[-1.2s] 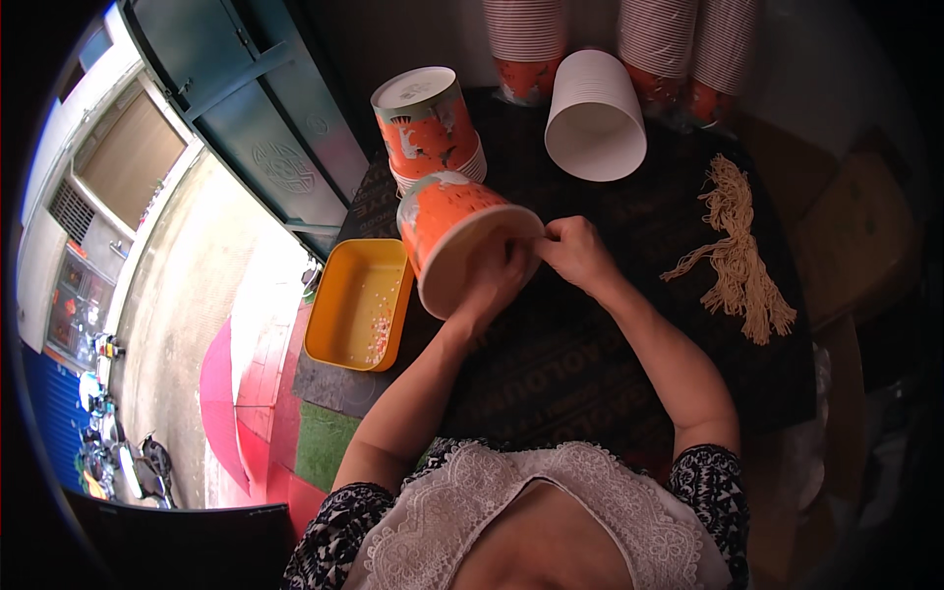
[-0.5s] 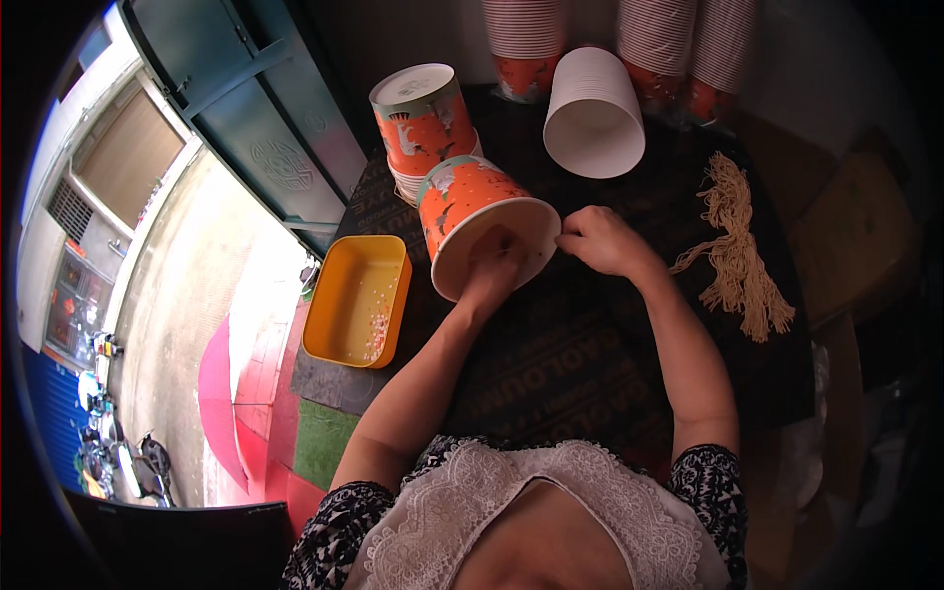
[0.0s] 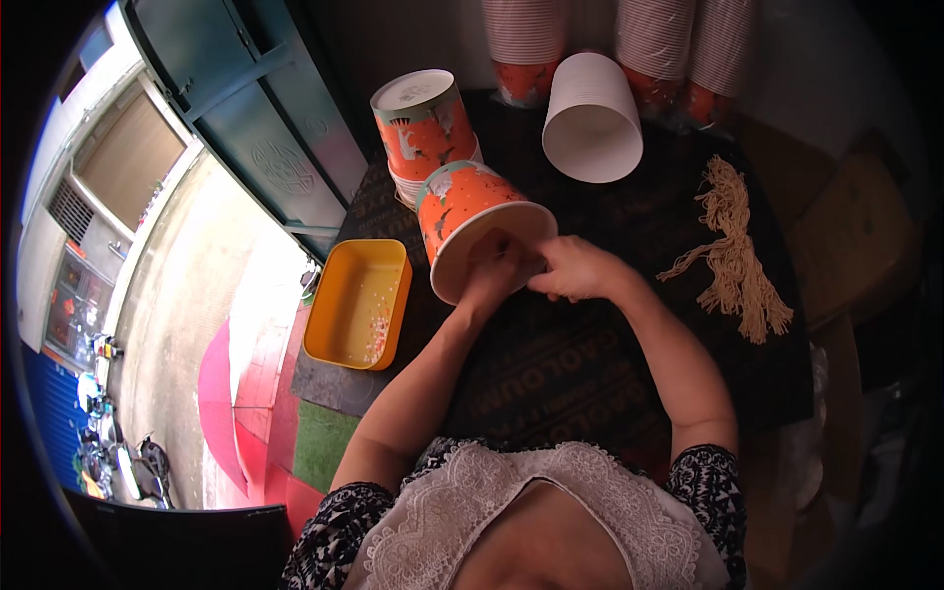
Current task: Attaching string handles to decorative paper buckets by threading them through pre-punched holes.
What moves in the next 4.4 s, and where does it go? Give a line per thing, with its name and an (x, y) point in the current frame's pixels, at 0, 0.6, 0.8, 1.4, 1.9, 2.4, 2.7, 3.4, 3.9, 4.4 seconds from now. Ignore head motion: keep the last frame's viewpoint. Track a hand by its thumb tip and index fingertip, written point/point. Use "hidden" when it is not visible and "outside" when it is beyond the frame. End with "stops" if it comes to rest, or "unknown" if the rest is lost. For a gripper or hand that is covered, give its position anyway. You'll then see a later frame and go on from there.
orange patterned paper bucket: (482, 229) (482, 228) (483, 229) (480, 231) (482, 228) (489, 223) (492, 221) (505, 215) stops
thin tan string handle: hidden (477, 335) (485, 337) (486, 334) (500, 328) (502, 324) (505, 321) (515, 324) (521, 311) (523, 312)
left hand: (517, 242)/(518, 242) (518, 242)/(517, 245) (518, 243)/(520, 245) (511, 244)/(516, 244) (518, 248)/(522, 248) (535, 253)/(537, 255) (540, 244)/(538, 248) (550, 248)/(545, 246) stops
right hand: (538, 284)/(546, 281) (511, 386)/(495, 357) (558, 287)/(560, 298) (541, 277)/(534, 275) (544, 259)/(549, 281) (551, 263)/(549, 280) (553, 264)/(551, 280) (557, 273)/(557, 280) (559, 258)/(564, 244) (561, 252)/(558, 247)

